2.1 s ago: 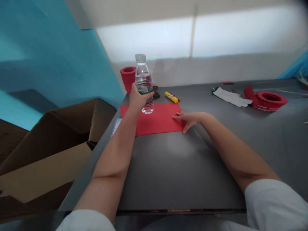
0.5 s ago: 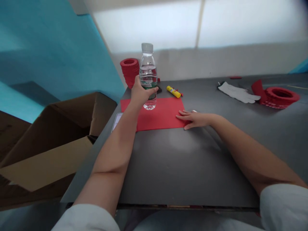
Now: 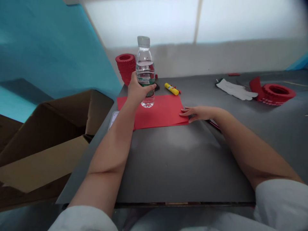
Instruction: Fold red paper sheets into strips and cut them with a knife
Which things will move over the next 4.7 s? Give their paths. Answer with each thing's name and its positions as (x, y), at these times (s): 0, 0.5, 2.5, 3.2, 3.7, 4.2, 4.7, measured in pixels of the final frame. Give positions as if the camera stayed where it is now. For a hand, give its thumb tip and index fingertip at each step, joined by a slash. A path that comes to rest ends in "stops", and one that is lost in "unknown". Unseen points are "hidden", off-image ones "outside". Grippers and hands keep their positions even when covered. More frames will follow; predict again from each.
clear water bottle with green label: (146, 73) (144, 72) (143, 65) stops
red paper sheet: (154, 112) (153, 109) (188, 99) (194, 113) (188, 101) (173, 89) (177, 88)
right hand: (189, 122)/(179, 116) (181, 105)/(179, 104) (237, 70)/(238, 80) (236, 87)/(233, 93) (214, 70)/(210, 81) (205, 79)/(201, 84) (210, 77)/(206, 81)

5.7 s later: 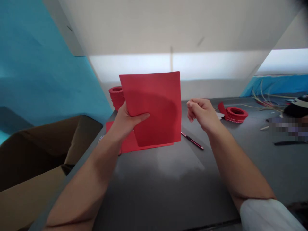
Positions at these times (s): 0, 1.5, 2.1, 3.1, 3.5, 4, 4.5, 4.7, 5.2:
red paper sheet: (154, 108) (156, 115) (160, 117) (159, 112) (160, 112) (160, 116) (160, 146) (161, 154) (162, 157)
left hand: (150, 113)/(144, 97) (153, 118)/(149, 104) (153, 120)/(151, 106) (150, 121)/(147, 102) (151, 122)/(150, 103) (153, 119)/(151, 103) (147, 138)/(141, 122) (153, 147)/(157, 142) (158, 159)/(161, 151)
right hand: (187, 103)/(191, 113) (179, 109)/(178, 114) (179, 108)/(179, 111) (190, 108)/(189, 113) (193, 108)/(190, 114) (183, 108)/(181, 110) (171, 136)/(171, 138) (170, 142)/(171, 144) (169, 141)/(171, 144)

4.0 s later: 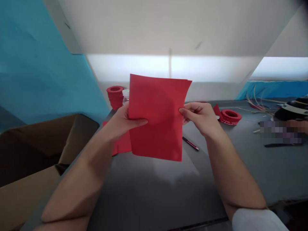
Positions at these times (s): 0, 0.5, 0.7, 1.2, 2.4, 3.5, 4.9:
red paper sheet: (157, 117) (157, 147) (157, 154) (158, 157) stops
left hand: (150, 121)/(148, 104) (144, 139)/(138, 123) (149, 148)/(154, 143) (154, 159)/(157, 152) (155, 159)/(159, 152) (158, 166)/(158, 153) (158, 166)/(158, 152)
right hand: (179, 110)/(177, 113) (167, 137)/(168, 139) (166, 143)/(167, 144) (166, 142)/(167, 144) (165, 141)/(167, 143) (164, 145)/(168, 146) (164, 146)/(168, 147)

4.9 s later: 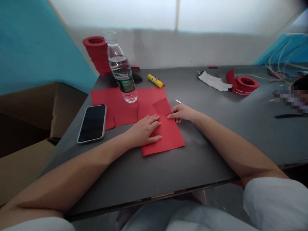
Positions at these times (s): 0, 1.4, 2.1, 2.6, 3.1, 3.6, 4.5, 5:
red paper sheet: (161, 128) (160, 130) (161, 132) (160, 132) (158, 131) (158, 132) (159, 151) (177, 152)
left hand: (161, 137)/(160, 124) (160, 138)/(159, 124) (161, 138)/(160, 124) (166, 184)/(168, 147) (136, 127)/(139, 120) (139, 168)/(147, 153) (152, 145)/(157, 139) (173, 161)/(171, 142)
right hand: (167, 118)/(171, 118) (145, 112)/(145, 114) (139, 116)/(132, 114) (136, 121)/(131, 111) (135, 125)/(132, 106) (135, 120)/(132, 107) (178, 180)/(157, 170) (203, 147)/(198, 136)

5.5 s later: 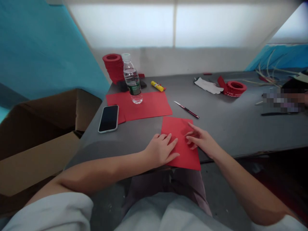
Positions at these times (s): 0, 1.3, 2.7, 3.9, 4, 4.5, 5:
red paper sheet: (180, 143) (172, 130) (166, 135) (161, 131) stops
left hand: (178, 154)/(177, 139) (161, 131)/(163, 129) (162, 131)/(163, 128) (161, 131)/(159, 120) stops
right hand: (188, 136)/(188, 124) (180, 115)/(176, 112) (166, 130)/(162, 122) (162, 122)/(157, 116) (162, 122)/(157, 116) (162, 121)/(157, 115) (163, 124)/(157, 118)

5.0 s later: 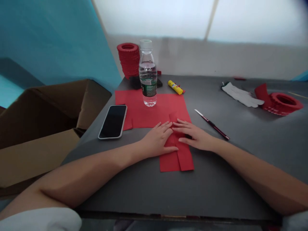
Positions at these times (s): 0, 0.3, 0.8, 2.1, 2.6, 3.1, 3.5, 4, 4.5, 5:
right hand: (179, 140)/(172, 129) (178, 143)/(171, 128) (175, 137)/(175, 120) (174, 137)/(173, 122) (177, 141)/(173, 123) (189, 157)/(176, 127) (183, 159)/(174, 125) (180, 160)/(173, 127) (180, 160)/(173, 127) (178, 149)/(172, 126)

